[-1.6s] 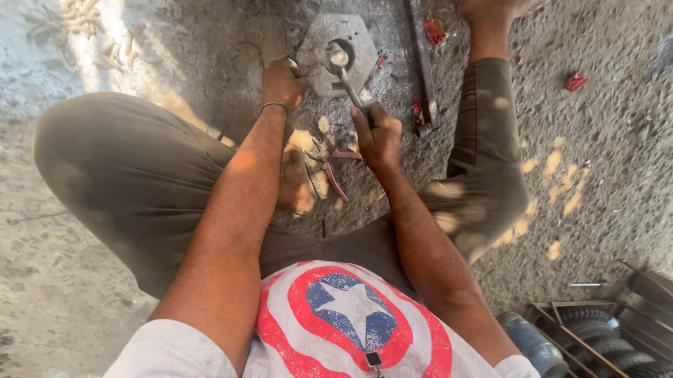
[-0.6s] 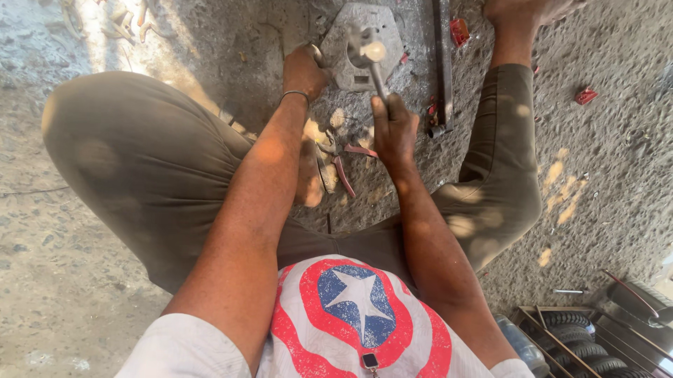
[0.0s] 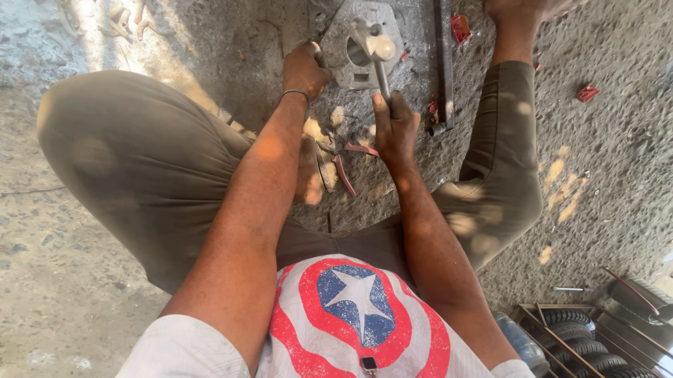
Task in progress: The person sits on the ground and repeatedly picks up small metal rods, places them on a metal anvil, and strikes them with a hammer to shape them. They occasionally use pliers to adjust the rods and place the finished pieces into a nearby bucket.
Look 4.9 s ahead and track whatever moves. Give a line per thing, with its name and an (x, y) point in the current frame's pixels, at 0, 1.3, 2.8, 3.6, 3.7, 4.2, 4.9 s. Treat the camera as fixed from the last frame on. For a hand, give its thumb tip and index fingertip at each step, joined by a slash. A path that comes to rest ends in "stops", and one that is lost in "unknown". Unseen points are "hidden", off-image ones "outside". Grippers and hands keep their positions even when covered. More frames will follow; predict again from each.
metal hammer: (381, 73) (383, 74) (378, 81) (368, 75) (370, 75) (395, 66) (389, 77)
small curved metal rod: (318, 49) (320, 44) (313, 58) (313, 58) (312, 59) (331, 54) hidden
left hand: (329, 70)/(323, 64) (323, 68)/(323, 60) (328, 73)/(325, 73) (325, 60)/(331, 66) (324, 60)/(329, 66) (347, 60)/(338, 54) (346, 53)/(351, 44)
right hand: (375, 95)/(379, 113) (376, 93)/(376, 112) (373, 94)/(369, 104) (366, 94)/(369, 112) (367, 91)/(368, 108) (385, 81)/(384, 103) (380, 87)/(376, 111)

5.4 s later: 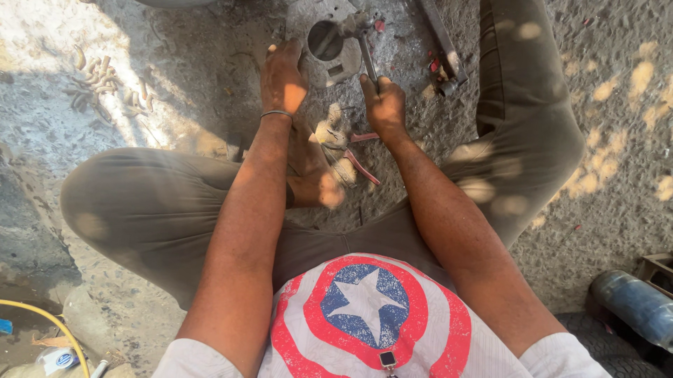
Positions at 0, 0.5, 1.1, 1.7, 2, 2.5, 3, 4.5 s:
metal hammer: (367, 57) (351, 51) (351, 51) (355, 55) (337, 66) (342, 59) (331, 69) (334, 68)
left hand: (305, 51)/(300, 40) (303, 62)/(292, 58) (295, 63)/(289, 57) (301, 64)/(295, 60) (304, 62)/(293, 60) (298, 66)/(293, 63) (301, 65)/(294, 61) (297, 66)/(292, 68)
right hand: (359, 70)/(366, 95) (354, 72)/(365, 93) (351, 74)/(362, 91) (352, 70)/(358, 88) (347, 81)/(357, 100) (349, 80)/(362, 100) (341, 87)/(354, 100) (338, 83)/(351, 96)

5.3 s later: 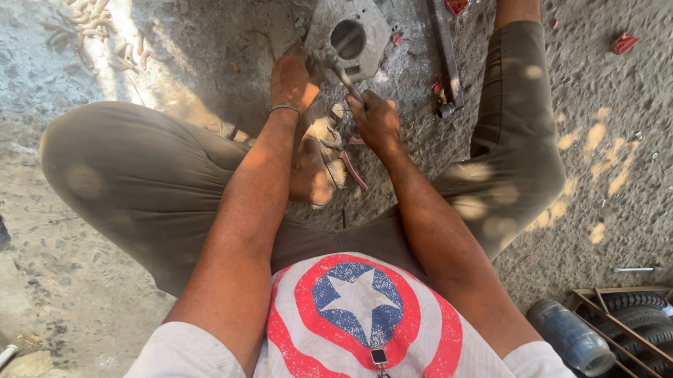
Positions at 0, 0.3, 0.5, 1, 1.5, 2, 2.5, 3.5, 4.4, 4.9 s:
metal hammer: (345, 80) (357, 68) (344, 80) (345, 76) (347, 73) (345, 73) (347, 70) (360, 126) stops
small curved metal rod: hidden hidden hidden (306, 59) (309, 61) (308, 61) (304, 59) hidden (355, 69) hidden
left hand: (315, 62)/(309, 59) (314, 67)/(310, 65) (319, 64)/(312, 59) (318, 67)/(315, 65) (323, 70)/(314, 66) (324, 69)/(318, 64) (319, 67)/(314, 68) (315, 70)/(314, 49) (367, 69)/(364, 62) (318, 24)/(298, 2)
right hand: (346, 91)/(355, 107) (355, 79)/(358, 94) (349, 96)/(358, 106) (351, 93)/(360, 108) (352, 92)/(362, 108) (349, 88)/(361, 105) (352, 88)/(363, 106) (359, 136)/(370, 133) (361, 80)/(370, 66) (399, 23)/(409, 25)

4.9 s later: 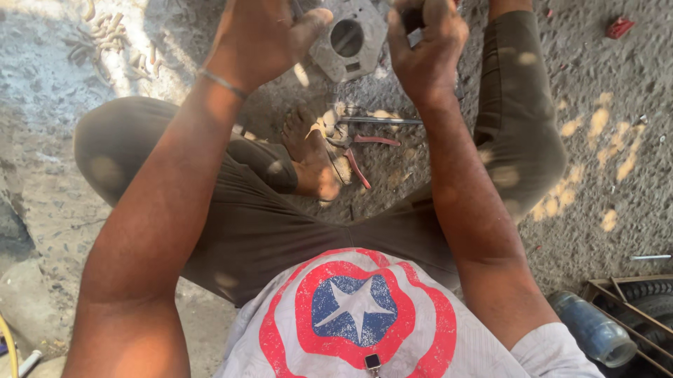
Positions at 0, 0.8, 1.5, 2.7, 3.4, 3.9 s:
small curved metal rod: hidden hidden (309, 27) (305, 9) hidden hidden
left hand: (319, 20)/(300, 1) (318, 36)/(306, 28) (317, 42)/(306, 35) (319, 20)/(309, 11) (318, 37)/(310, 33) (316, 37)/(307, 24)
right hand: (396, 16)/(405, 17) (356, 45)/(360, 41) (363, 50)/(365, 47) (360, 29)/(372, 16) (357, 51)/(358, 44) (355, 56)/(358, 49)

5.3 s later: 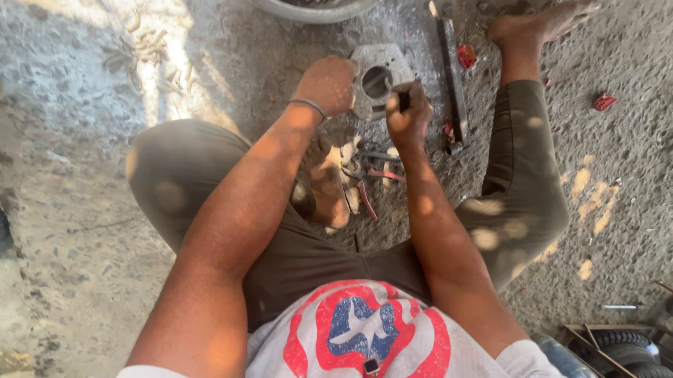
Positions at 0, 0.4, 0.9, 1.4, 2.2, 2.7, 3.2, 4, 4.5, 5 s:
left hand: (344, 88)/(348, 81) (347, 94)/(349, 84) (343, 98)/(344, 90) (352, 100)/(354, 77) (352, 79)/(355, 73) (335, 64)/(342, 56) unknown
right hand: (390, 91)/(390, 90) (385, 99)/(386, 93) (381, 100)/(382, 96) (384, 99)/(385, 88) (388, 77)/(389, 70) (399, 100)/(405, 88) (407, 144)/(410, 128) (412, 146)/(415, 138) (407, 148)/(414, 138) (405, 149)/(411, 140)

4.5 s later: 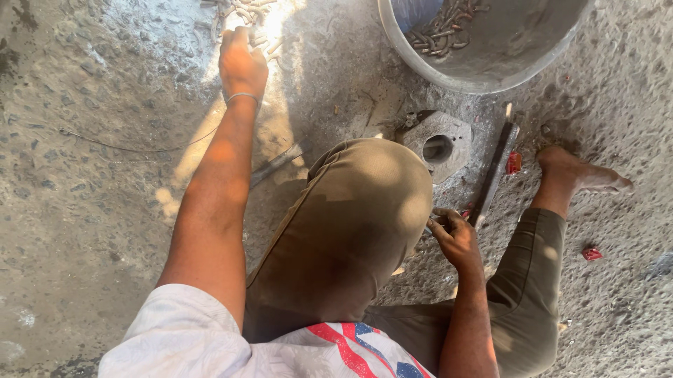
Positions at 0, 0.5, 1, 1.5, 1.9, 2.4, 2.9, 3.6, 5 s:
red-handled pliers: (383, 232) (383, 232) (383, 232) (383, 232) (383, 232) (383, 232) (383, 232) (383, 241) (499, 238)
small curved metal rod: hidden hidden (282, 43) (491, 53) (529, 169) (496, 160) (463, 182) (481, 174) (461, 164)
left hand: (258, 45)/(254, 31) (270, 59)/(283, 51) (286, 33)/(292, 27) (462, 74)/(505, 40) (504, 179)/(526, 167) (494, 163)/(493, 156) (456, 179)/(453, 172) (482, 176)/(478, 173) (457, 175)/(462, 173)
right hand: (429, 221)/(436, 213) (427, 220)/(433, 213) (425, 217)/(431, 210) (423, 209)/(430, 201) (419, 211)/(424, 207) (406, 211)/(413, 202) (390, 223)/(391, 221) (374, 226)/(382, 235) (450, 224)/(455, 230)

